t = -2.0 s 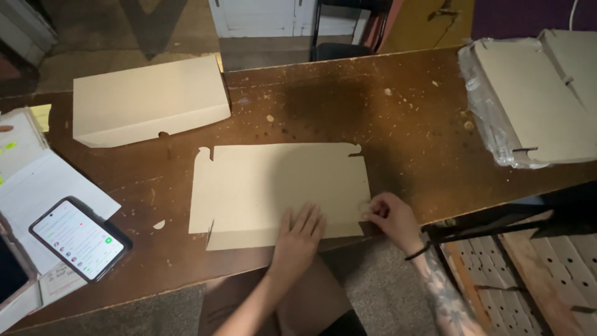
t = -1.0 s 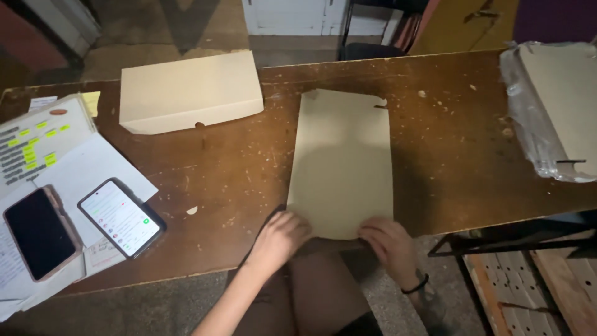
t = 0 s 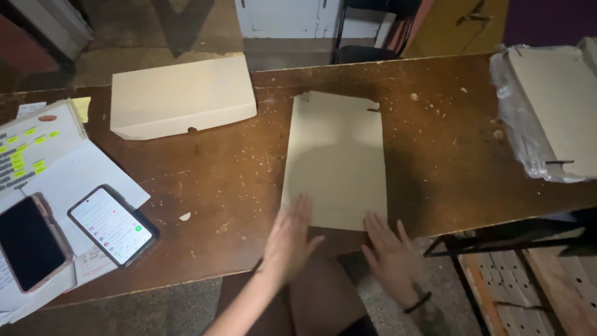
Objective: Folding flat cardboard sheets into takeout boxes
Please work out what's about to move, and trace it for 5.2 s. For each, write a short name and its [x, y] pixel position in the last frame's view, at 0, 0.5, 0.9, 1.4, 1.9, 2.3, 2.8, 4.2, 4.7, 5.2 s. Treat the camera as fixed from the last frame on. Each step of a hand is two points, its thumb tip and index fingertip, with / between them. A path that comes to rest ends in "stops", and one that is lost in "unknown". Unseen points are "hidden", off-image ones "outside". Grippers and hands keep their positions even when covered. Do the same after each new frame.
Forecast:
cardboard box blank with plain edges: [336, 161] [337, 160] [353, 181] [309, 208] [294, 191] [294, 189] [294, 190] [292, 196] [293, 195] [380, 216]
left hand: [323, 237]/[310, 199] [341, 226]/[344, 220] [332, 244]/[329, 247] [279, 289]/[278, 252] [253, 235]/[241, 236] [253, 227]/[241, 229] [226, 218]/[232, 211] [323, 228]/[317, 226] [306, 244]/[312, 242] [321, 235]/[336, 217]
right hand: [362, 246]/[366, 217] [382, 225]/[386, 225] [410, 236]/[397, 208] [333, 254]/[329, 243] [351, 217]/[350, 211] [342, 212]/[344, 211] [228, 267]/[227, 223] [383, 235]/[378, 211] [384, 220]/[383, 203] [438, 276]/[433, 267]

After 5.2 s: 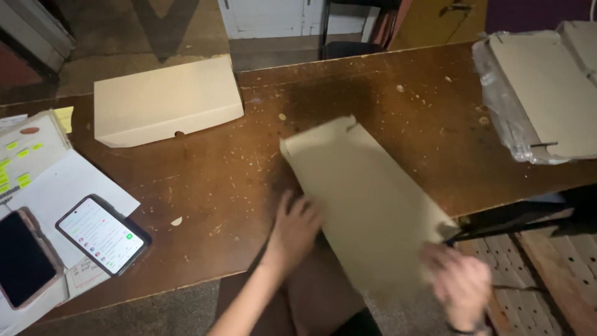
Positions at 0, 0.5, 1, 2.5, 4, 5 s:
cardboard box blank with plain edges: [368, 207] [306, 160] [299, 154] [338, 171] [329, 170] [348, 167]
left hand: [311, 230]/[325, 211] [301, 240]/[296, 238] [294, 225]/[284, 216] [376, 229]/[373, 230] [341, 244]/[338, 243] [338, 247]/[339, 243]
right hand: [427, 261]/[422, 254] [339, 229]/[341, 223] [308, 248]/[297, 223] [400, 245]/[401, 245] [366, 254]/[368, 256] [389, 235]/[391, 227]

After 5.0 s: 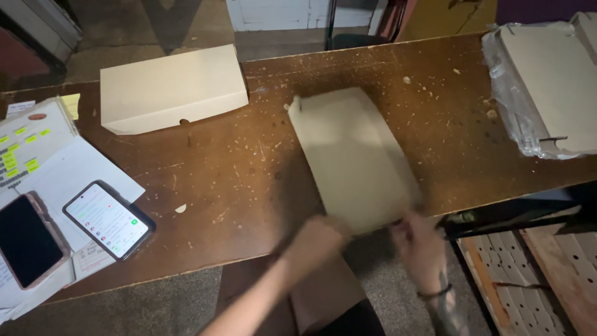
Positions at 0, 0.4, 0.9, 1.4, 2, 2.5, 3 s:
cardboard box blank with plain edges: [354, 161] [361, 186] [345, 176] [311, 176] [332, 176] [349, 173] [344, 170]
left hand: [342, 240]/[344, 237] [388, 253]/[392, 250] [401, 220]/[389, 224] [367, 204]/[368, 204] [330, 216]/[334, 212] [350, 234]/[356, 231] [345, 235]/[337, 234]
right hand: [394, 229]/[397, 222] [424, 259]/[420, 263] [421, 234]/[419, 237] [390, 214]/[389, 210] [409, 202]/[413, 197] [355, 260]/[364, 230] [374, 253]/[373, 248]

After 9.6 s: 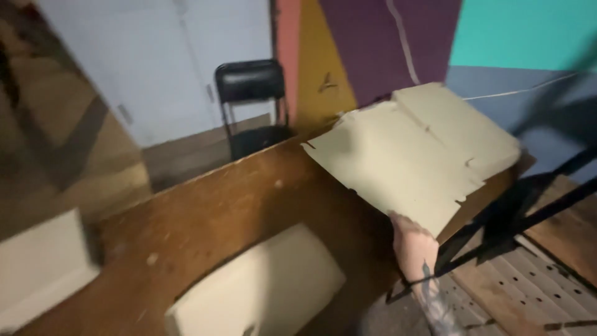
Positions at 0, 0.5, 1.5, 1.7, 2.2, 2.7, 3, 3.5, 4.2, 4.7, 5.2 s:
cardboard box blank with thumb notches: [392, 166] [303, 250] outside outside outside outside outside outside outside outside outside
right hand: [397, 221]/[390, 212] [372, 314]/[365, 298] outside outside outside outside outside outside outside outside outside

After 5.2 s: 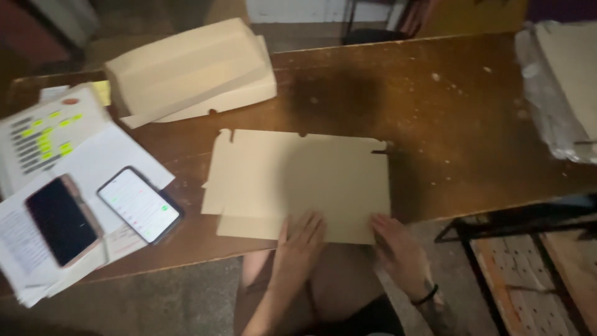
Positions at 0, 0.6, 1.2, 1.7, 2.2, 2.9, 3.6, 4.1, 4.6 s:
cardboard box blank with thumb notches: [298, 187] [302, 185] [353, 177] [328, 167] [323, 161] [321, 160] [364, 195] [324, 185] [320, 181]
left hand: [322, 242]/[326, 222] [318, 238]/[328, 225] [329, 238]/[343, 220] [323, 256]/[315, 243] [312, 230]/[303, 215] [319, 237]/[317, 232] [273, 240]/[291, 220] [277, 238]/[272, 236] [280, 218]/[273, 194]
right hand: [372, 246]/[369, 222] [400, 214]/[391, 201] [399, 254]/[389, 236] [367, 238]/[361, 228] [360, 221]/[364, 197] [381, 213]/[385, 206] [397, 227]/[392, 214] [358, 224]/[360, 217] [297, 241]/[301, 199]

